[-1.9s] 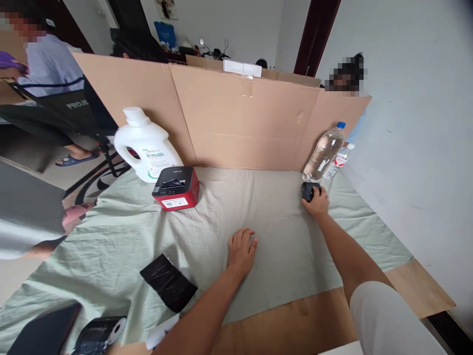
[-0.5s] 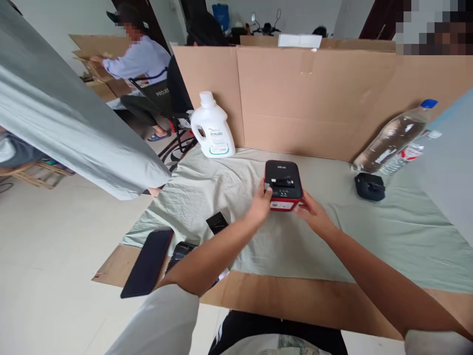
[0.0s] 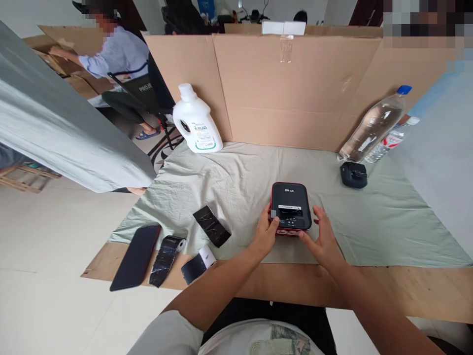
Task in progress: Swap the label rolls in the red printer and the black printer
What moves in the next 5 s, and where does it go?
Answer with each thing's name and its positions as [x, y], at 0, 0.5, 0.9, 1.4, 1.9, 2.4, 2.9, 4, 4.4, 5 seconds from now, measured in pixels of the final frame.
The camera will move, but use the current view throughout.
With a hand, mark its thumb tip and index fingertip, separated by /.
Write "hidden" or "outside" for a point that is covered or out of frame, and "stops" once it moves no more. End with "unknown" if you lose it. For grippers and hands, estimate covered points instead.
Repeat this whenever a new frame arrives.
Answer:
black marbled label roll with long tail: hidden hidden hidden [290, 208] [288, 214] [259, 209] [179, 230] [181, 223] stops
black label roll with wide tail: [211, 226] [211, 226] [211, 226] [211, 226] [211, 226] [211, 226] [211, 226] [290, 216] [290, 215] [293, 212]
left hand: [278, 215]/[272, 201] [276, 212]/[283, 195] [277, 211]/[280, 187] [281, 186]/[276, 176] [288, 208]/[289, 207] [257, 208]/[262, 199] [195, 220]/[199, 213] [290, 206]/[292, 198] [289, 204]/[289, 205] [282, 192]/[285, 177]
right hand: [300, 230]/[312, 205] [288, 223]/[287, 221] [289, 226]/[287, 220] [297, 229]/[303, 214] [301, 229]/[303, 214] [299, 228]/[301, 215] [298, 226]/[300, 214] [300, 228]/[295, 219] [295, 229]/[293, 222] [292, 235]/[294, 226]

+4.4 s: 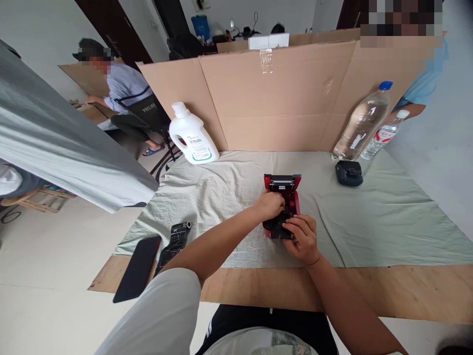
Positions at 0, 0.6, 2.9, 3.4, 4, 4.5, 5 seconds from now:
red label printer with black lid: [282, 209] [281, 212] [214, 165] stops
small black label printer: [349, 174] [349, 174] [349, 174] [344, 170] [279, 211] stops
left hand: [282, 208]/[282, 209] [268, 197]/[273, 182] [198, 167]/[193, 167] [281, 215]/[278, 201] [265, 216]/[270, 205] [270, 209]/[267, 195] [271, 211]/[275, 196]
right hand: [286, 233]/[283, 226] [283, 239]/[285, 229] [248, 175]/[253, 166] [336, 175]/[355, 166] [271, 220]/[285, 203] [273, 230]/[279, 213] [273, 229]/[279, 214]

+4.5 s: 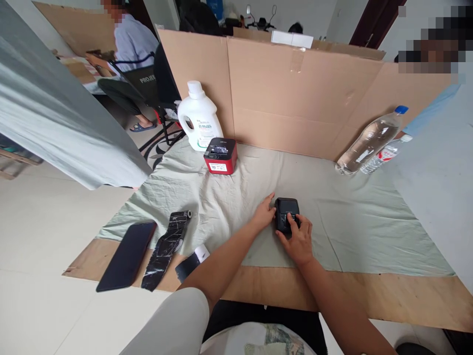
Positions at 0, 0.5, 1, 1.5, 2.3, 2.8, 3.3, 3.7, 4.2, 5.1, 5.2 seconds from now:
white label roll with dark tail: [192, 262] [192, 262] [192, 262] [192, 262] [192, 262] [192, 262] [205, 270] [294, 210] [292, 209] stops
glossy black patterned label roll: hidden hidden hidden [291, 210] [294, 207] [201, 232] [197, 239] stops
left hand: [276, 208]/[274, 194] [277, 211]/[281, 197] [278, 211]/[279, 199] [282, 204]/[286, 191] [293, 211]/[292, 203] [203, 231]/[209, 227] [212, 263]/[218, 259] [292, 213]/[296, 205] [291, 209]/[294, 204] [283, 186]/[283, 176] [280, 189]/[282, 182]
right hand: [279, 230]/[288, 213] [279, 229]/[287, 214] [278, 229]/[294, 207] [289, 226]/[301, 206] [293, 223]/[300, 208] [292, 223]/[298, 208] [291, 223]/[297, 208] [286, 227]/[303, 208] [298, 223]/[292, 218] [293, 225]/[292, 219] [293, 225]/[293, 220]

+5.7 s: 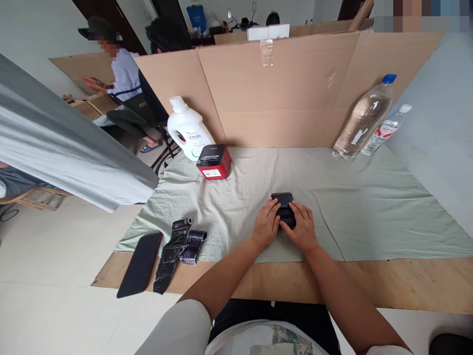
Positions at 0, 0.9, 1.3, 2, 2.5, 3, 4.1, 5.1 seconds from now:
red label printer with black lid: [214, 162] [214, 162] [214, 162] [213, 162] [227, 163] [280, 203] stops
small black label printer: [283, 209] [291, 201] [346, 167] stops
left hand: [278, 216]/[282, 205] [277, 219]/[274, 206] [280, 224]/[281, 211] [192, 163]/[194, 162] [213, 165]/[217, 163] [264, 215]/[261, 202] [265, 211]/[271, 197] [269, 193]/[264, 178]
right hand: [282, 221]/[289, 204] [286, 210]/[302, 191] [336, 173]/[354, 165] [235, 176]/[239, 163] unknown

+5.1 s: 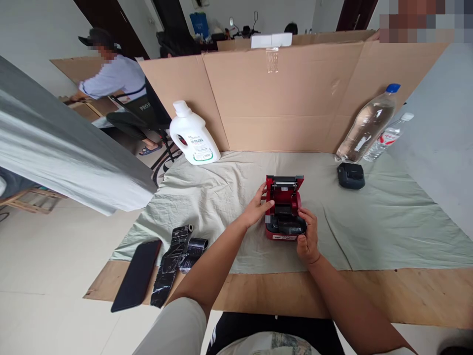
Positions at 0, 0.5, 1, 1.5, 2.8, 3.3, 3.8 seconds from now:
black marbled label roll with long tail: [181, 237] [181, 237] hidden hidden [268, 230] [279, 217] [283, 215]
black label roll with wide tail: [284, 214] [284, 218] [242, 221] [213, 191] hidden [204, 229] [204, 229]
left hand: [273, 200]/[268, 184] [285, 214]/[287, 211] [246, 208]/[250, 204] [225, 178]/[224, 176] [271, 228]/[281, 219] [285, 211]/[285, 205] [270, 186]/[271, 179]
right hand: [302, 236]/[299, 213] [305, 231]/[300, 213] [303, 228]/[298, 214] [302, 229]/[297, 215] [287, 230]/[299, 214] [286, 233]/[284, 228] [292, 233]/[289, 231]

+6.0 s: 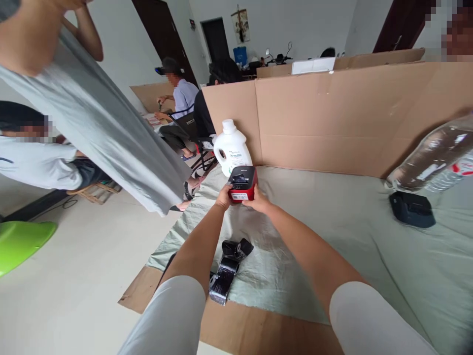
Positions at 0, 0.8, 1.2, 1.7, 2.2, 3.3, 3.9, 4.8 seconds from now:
small black label printer: [412, 209] [409, 203] [371, 225] [331, 258] [330, 258] [331, 259] [332, 255] [334, 255]
left hand: [233, 181]/[233, 183] [336, 275]/[336, 253] [334, 280]/[333, 259] [309, 255]/[314, 243] [314, 249]/[313, 229] [315, 250]/[311, 239] [316, 249]/[311, 240] [333, 247]/[329, 243]
right hand: [241, 203]/[249, 186] [392, 208]/[414, 198] [364, 232]/[377, 216] [320, 274]/[332, 251] [321, 277]/[331, 258] [337, 252]/[334, 229] [338, 228]/[342, 222] [353, 249]/[342, 237]

